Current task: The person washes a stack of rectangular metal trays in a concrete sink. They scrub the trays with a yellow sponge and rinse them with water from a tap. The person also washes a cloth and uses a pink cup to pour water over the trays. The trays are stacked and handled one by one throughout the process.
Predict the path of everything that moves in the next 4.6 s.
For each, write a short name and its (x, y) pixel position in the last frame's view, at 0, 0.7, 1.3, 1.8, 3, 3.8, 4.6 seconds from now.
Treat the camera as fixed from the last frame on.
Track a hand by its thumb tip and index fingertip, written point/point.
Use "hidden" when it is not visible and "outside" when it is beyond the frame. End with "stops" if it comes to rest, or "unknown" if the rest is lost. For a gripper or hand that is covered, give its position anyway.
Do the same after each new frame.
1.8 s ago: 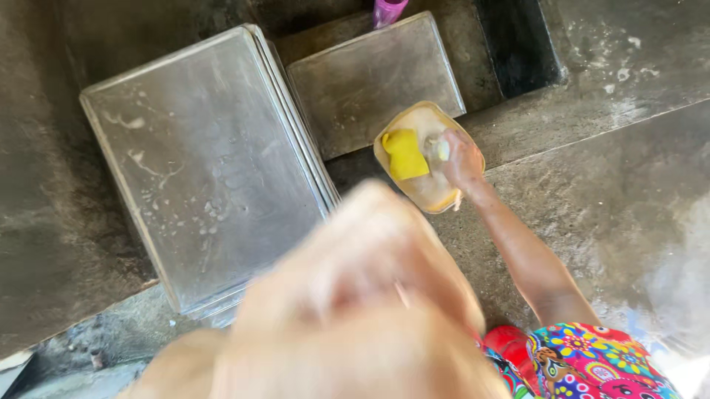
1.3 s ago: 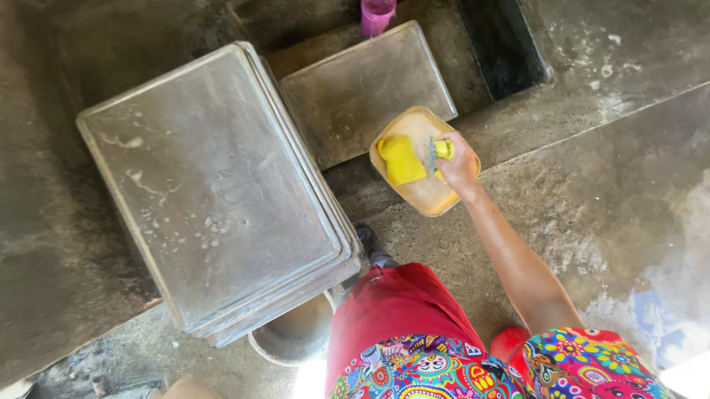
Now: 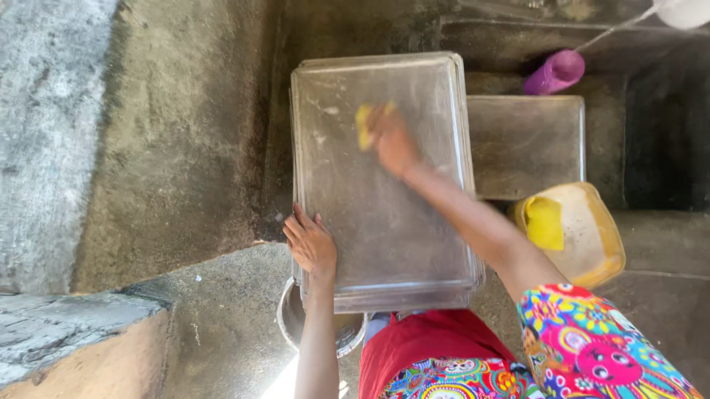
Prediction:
rectangular metal tray: (380, 177) (385, 178) (388, 184) (406, 178) (394, 214) (397, 186) (400, 168)
yellow sponge with green scouring side: (371, 125) (328, 155) (356, 183) (326, 246) (413, 207) (421, 185) (370, 175)
left hand: (319, 217)/(295, 206) (317, 217)/(296, 208) (309, 226)/(294, 217) (316, 201)/(315, 205) (315, 236)/(318, 211) (331, 222)/(306, 210) (344, 214)/(308, 199)
right hand: (388, 145)/(384, 130) (320, 168)/(320, 131) (356, 194)/(353, 168) (321, 248)/(317, 244) (400, 206)/(413, 178) (421, 195)/(417, 175) (375, 175)/(364, 163)

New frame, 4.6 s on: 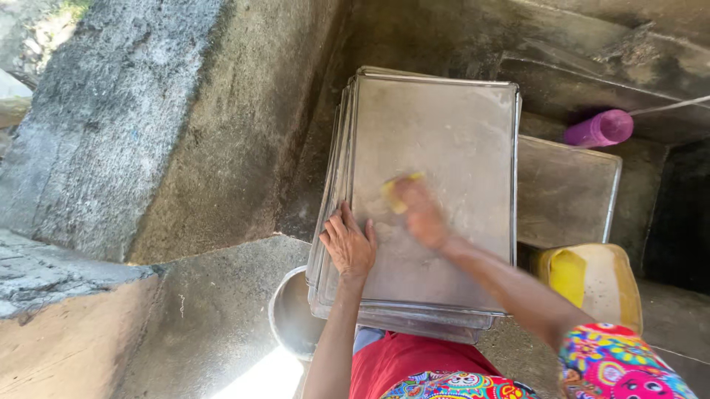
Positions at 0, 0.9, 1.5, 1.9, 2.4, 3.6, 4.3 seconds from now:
rectangular metal tray: (433, 191) (430, 194) (430, 200) (429, 197) (466, 200) (613, 218) (613, 218)
yellow sponge with green scouring side: (402, 191) (398, 212) (498, 137) (456, 244) (533, 277) (614, 250) (570, 268)
yellow cloth: (567, 276) (567, 276) (567, 276) (567, 276) (567, 276) (567, 276) (623, 319)
left hand: (371, 222)/(341, 201) (355, 193)/(343, 201) (346, 215)/(344, 192) (375, 210)/(373, 186) (456, 329)/(487, 318) (508, 230)/(509, 215) (465, 239)/(462, 220)
right hand: (407, 192)/(399, 178) (390, 230)/(390, 209) (491, 153)/(493, 125) (447, 259)/(448, 236) (540, 269)/(521, 253) (626, 252)/(627, 233) (554, 272)/(573, 254)

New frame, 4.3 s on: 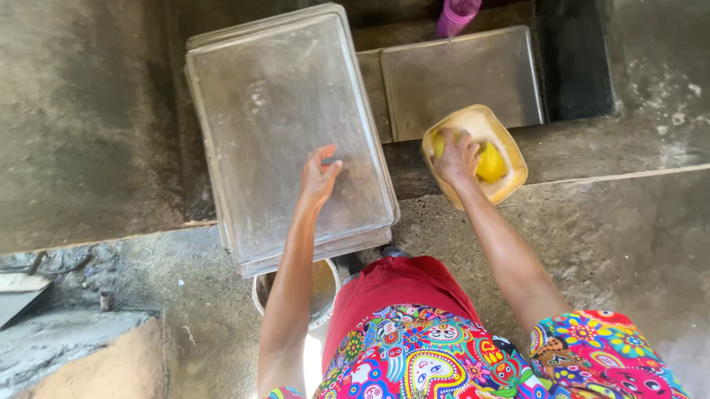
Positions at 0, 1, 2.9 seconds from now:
rectangular metal tray: (291, 135) (293, 149) (311, 128)
yellow sponge with green scouring side: (447, 144) (310, 139) (247, 205)
yellow cloth: (489, 163) (462, 178) (462, 178)
left hand: (340, 161)/(332, 146) (225, 201)/(210, 189) (236, 173)/(230, 171)
right hand: (436, 155)/(444, 130) (310, 159)/(304, 133) (253, 218)/(244, 194)

